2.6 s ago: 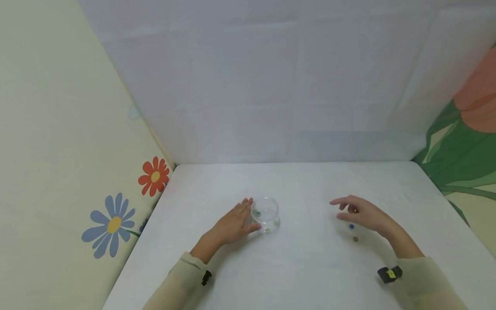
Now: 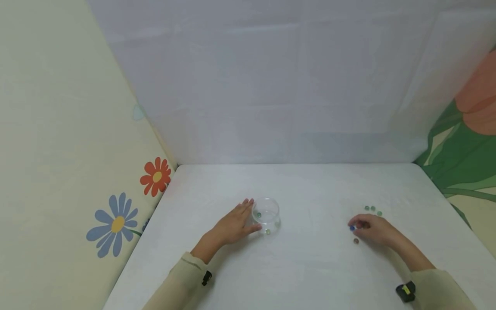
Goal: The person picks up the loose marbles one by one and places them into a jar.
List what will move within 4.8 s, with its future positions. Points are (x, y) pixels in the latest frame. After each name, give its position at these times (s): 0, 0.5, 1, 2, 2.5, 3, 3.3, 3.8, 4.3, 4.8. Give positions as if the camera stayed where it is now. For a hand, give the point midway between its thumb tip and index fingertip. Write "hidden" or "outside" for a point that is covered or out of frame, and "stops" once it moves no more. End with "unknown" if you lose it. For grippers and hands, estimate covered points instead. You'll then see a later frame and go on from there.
blue glass marble: (352, 228) (352, 228) (350, 225) (339, 218) (326, 214) (317, 211) (311, 209) (300, 209) (288, 207) (274, 207)
right hand: (344, 229) (344, 229) (342, 226) (329, 219) (317, 214) (307, 211) (301, 210) (291, 209) (279, 208) (264, 208)

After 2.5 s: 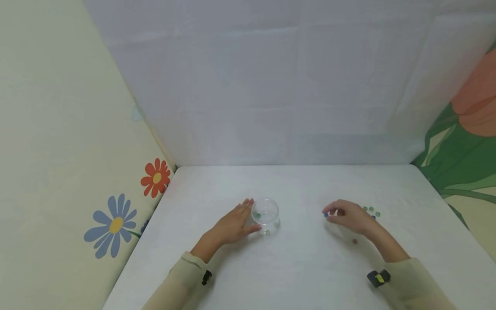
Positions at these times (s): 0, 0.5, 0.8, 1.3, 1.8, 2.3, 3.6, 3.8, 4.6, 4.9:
blue glass marble: (325, 214) (316, 211) (310, 210) (300, 209) (287, 207) (273, 208) (264, 215) stops
right hand: (316, 215) (306, 212) (301, 210) (290, 209) (278, 208) (264, 208) (260, 207) (264, 207) (294, 208) (307, 210)

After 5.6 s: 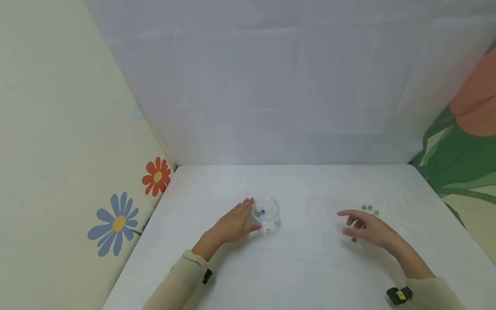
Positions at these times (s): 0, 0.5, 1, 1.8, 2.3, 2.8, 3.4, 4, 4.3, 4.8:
reddish-brown glass marble: (353, 239) (353, 239) (353, 239) (356, 240) (355, 232) (353, 223) (340, 214) (326, 210) (317, 208) (301, 205)
right hand: (331, 223) (343, 234) (344, 238) (346, 240) (346, 233) (342, 223) (329, 214) (315, 209) (307, 208) (291, 205)

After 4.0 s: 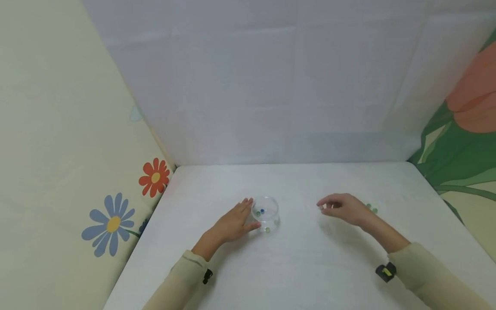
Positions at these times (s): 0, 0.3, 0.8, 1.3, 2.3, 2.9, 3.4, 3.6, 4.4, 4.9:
reddish-brown glass marble: (321, 208) (312, 206) (296, 203) (281, 201) (264, 205) (270, 211) stops
right hand: (311, 208) (303, 206) (287, 204) (273, 202) (254, 206) (253, 204) (256, 204) (260, 204) (286, 204) (300, 206)

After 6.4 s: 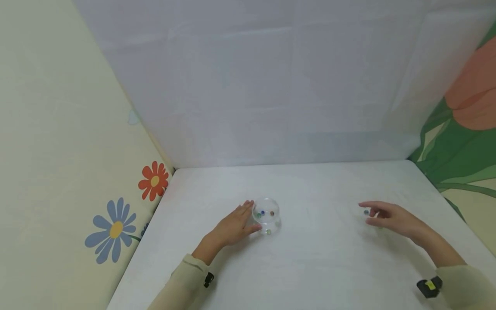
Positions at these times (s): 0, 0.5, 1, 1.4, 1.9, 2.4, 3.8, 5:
yellow glass marble: (381, 227) (381, 227) (381, 227) (381, 227) (381, 227) (382, 228) (368, 221) (340, 210)
right hand: (354, 212) (365, 218) (370, 224) (370, 227) (370, 228) (372, 229) (357, 222) (330, 210)

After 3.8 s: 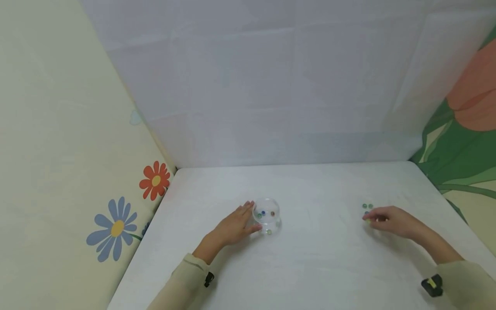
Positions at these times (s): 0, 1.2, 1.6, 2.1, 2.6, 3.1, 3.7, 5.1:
yellow glass marble: (368, 221) (339, 211) (330, 208) (317, 206) (305, 205) (292, 205) (279, 206) hidden
right hand: (357, 223) (330, 210) (320, 208) (307, 206) (296, 206) (283, 206) (269, 207) (262, 206)

